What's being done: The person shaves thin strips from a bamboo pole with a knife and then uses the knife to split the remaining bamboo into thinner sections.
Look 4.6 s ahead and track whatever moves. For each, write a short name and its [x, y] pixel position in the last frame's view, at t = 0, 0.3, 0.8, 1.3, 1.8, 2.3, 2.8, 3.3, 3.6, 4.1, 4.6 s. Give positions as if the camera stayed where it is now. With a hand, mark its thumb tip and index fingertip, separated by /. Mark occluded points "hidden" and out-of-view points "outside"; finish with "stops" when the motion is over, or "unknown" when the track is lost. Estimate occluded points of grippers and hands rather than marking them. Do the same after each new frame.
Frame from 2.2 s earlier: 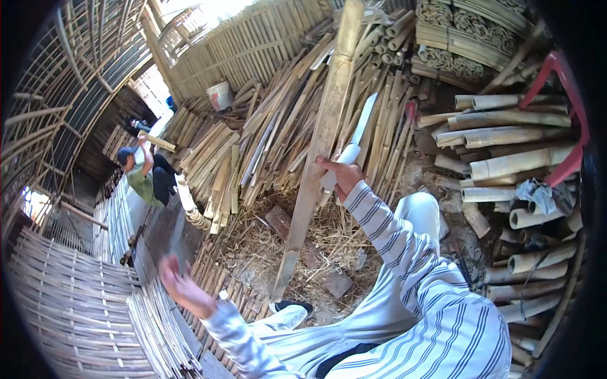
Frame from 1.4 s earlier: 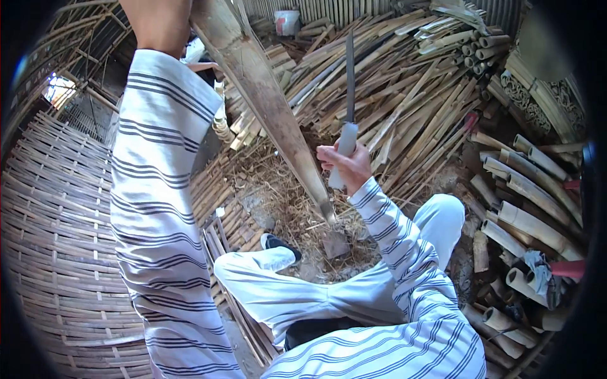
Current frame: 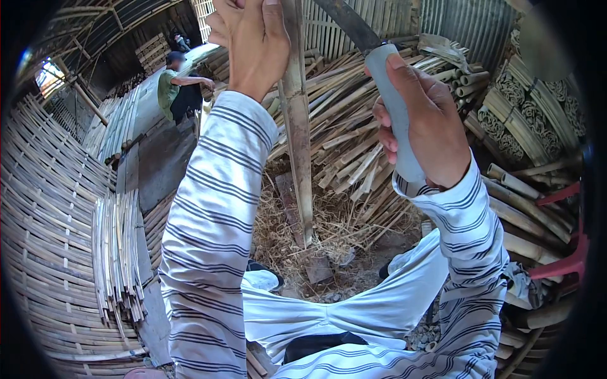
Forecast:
long knife with pale grey handle: [376, 49] [380, 47] [338, 75] [338, 104] [350, 171] [345, 201] [346, 195] [369, 186] [369, 188] [400, 178] [414, 172]
long split bamboo slat: [295, 109] [295, 117] [292, 124] [295, 131] [285, 124] [280, 126] [277, 129] [283, 128] [285, 127] [289, 126] [296, 118]
left hand: outside outside [269, 1]/outside outside [256, 3]/outside [248, 2]/outside [243, 3]/outside [251, 0]/outside outside outside outside
right hand: [393, 57]/[369, 80] [398, 59]/[371, 75] [345, 89]/[335, 106] [358, 109]/[332, 138] [368, 195]/[347, 200] [364, 248]/[362, 236] [372, 242]/[364, 238] [393, 234]/[403, 213] [405, 222]/[388, 234] [429, 199]/[417, 219] [445, 200]/[420, 215]

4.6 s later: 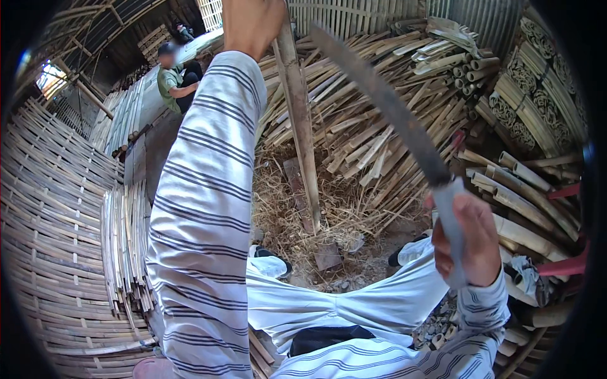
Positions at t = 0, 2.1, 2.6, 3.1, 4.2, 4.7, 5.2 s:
long knife with pale grey handle: [427, 159] hidden hidden hidden [330, 182] [354, 197] [369, 176]
long split bamboo slat: [296, 99] hidden hidden hidden [274, 118] [271, 116] [272, 113]

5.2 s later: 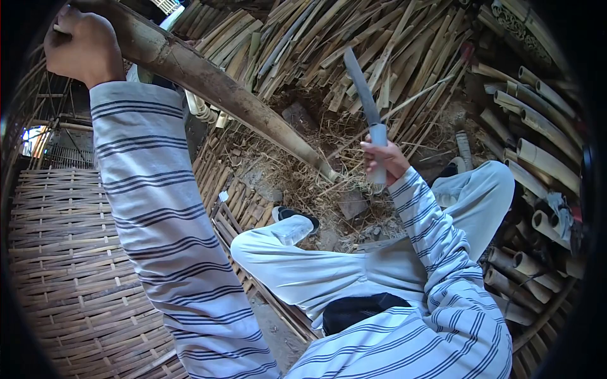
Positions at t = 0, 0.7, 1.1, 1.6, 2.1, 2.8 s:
long knife with pale grey handle: [373, 116] [316, 91] [326, 94] [355, 78] [366, 64] [321, 70]
long split bamboo slat: [211, 83] [240, 65] [239, 68] [225, 64] [251, 64] [268, 63]
right hand: [367, 145]/[367, 142] [317, 135]/[325, 125] [325, 129]/[331, 126] [340, 109]/[349, 107] [357, 92]/[362, 97] [356, 98]/[324, 130]

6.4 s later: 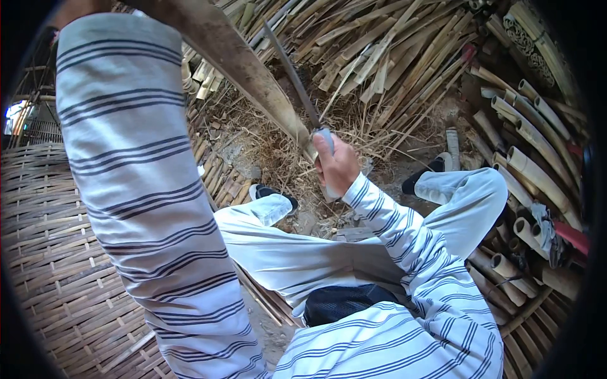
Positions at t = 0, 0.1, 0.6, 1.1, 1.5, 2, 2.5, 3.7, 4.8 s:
long knife with pale grey handle: [311, 112] [306, 128] [336, 145] [335, 152] [332, 148] [334, 145] [333, 146] [362, 123] [459, 44]
long split bamboo slat: [237, 64] [236, 55] [225, 63] [214, 49] [217, 30] [226, 42] [207, 45] [192, 213] [398, 57]
right hand: [319, 140]/[317, 154] [318, 156]/[319, 166] [333, 163]/[338, 168] [315, 180]/[330, 176] [310, 180]/[319, 181] [313, 183]/[325, 175] [309, 179]/[318, 179] [327, 119]/[322, 120] [424, 39]/[429, 42]

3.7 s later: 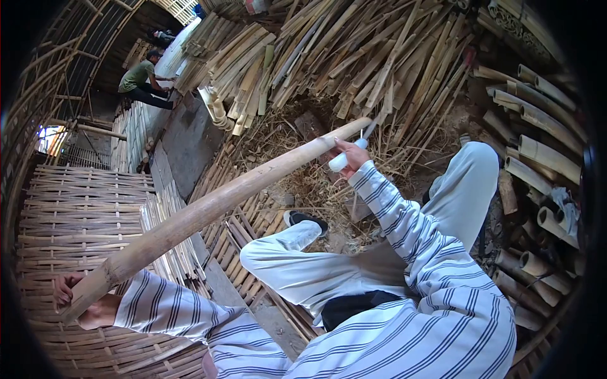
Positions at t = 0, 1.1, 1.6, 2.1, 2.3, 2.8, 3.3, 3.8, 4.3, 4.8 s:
long knife with pale grey handle: [364, 138] [422, 48] [350, 53] [336, 70] [334, 88] [304, 153] [315, 155] [281, 144] [289, 144] [280, 148]
long split bamboo slat: [223, 199] [374, 75] [308, 75] [223, 119] [228, 116] [241, 127] [253, 122] [256, 134] stops
left hand: [59, 305]/[63, 307] [216, 143]/[212, 141] outside [152, 57]/[132, 49] [170, 69]/[152, 73] [169, 97]/[167, 103] [173, 96]/[170, 101] [170, 108]/[168, 114] [177, 116]/[177, 119] [178, 117]/[174, 120]
right hand: [334, 139]/[331, 140] [390, 53]/[398, 55] [318, 100]/[331, 83] [327, 105]/[332, 99] [338, 121]/[343, 120] [334, 177]/[338, 184] [332, 167]/[334, 176] [308, 169]/[317, 176] [317, 169]/[319, 180] [308, 180]/[316, 184]

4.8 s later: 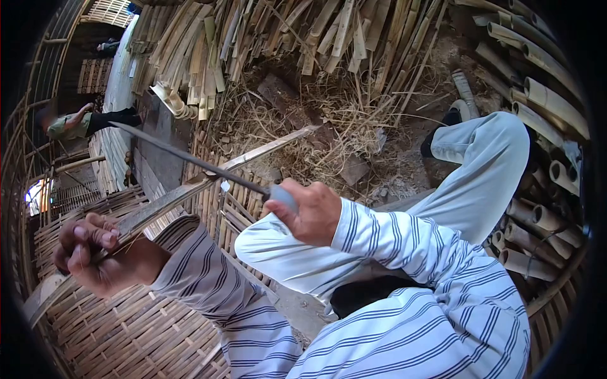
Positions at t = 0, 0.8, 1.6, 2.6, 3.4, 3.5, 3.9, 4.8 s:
long knife with pale grey handle: [223, 173] [204, 184] [207, 163] [277, 148] [308, 138] [303, 138] [332, 143] [327, 138]
long split bamboo slat: [180, 194] [165, 206] [187, 198] [202, 188] [194, 172] [192, 171] [192, 162] [179, 159]
left hand: [77, 247]/[78, 248] [76, 245]/[78, 253] [80, 253]/[84, 261] [82, 261]/[82, 260] [73, 224]/[76, 222] [71, 220]/[75, 218] [68, 205]/[73, 211] [64, 201]/[67, 186]
right hand: [270, 209]/[285, 200] [257, 226]/[279, 216] [260, 202]/[280, 200] [300, 176]/[313, 185] [322, 156]/[329, 165] [318, 157]/[326, 166] [339, 157]/[345, 164] [334, 150]/[344, 159]

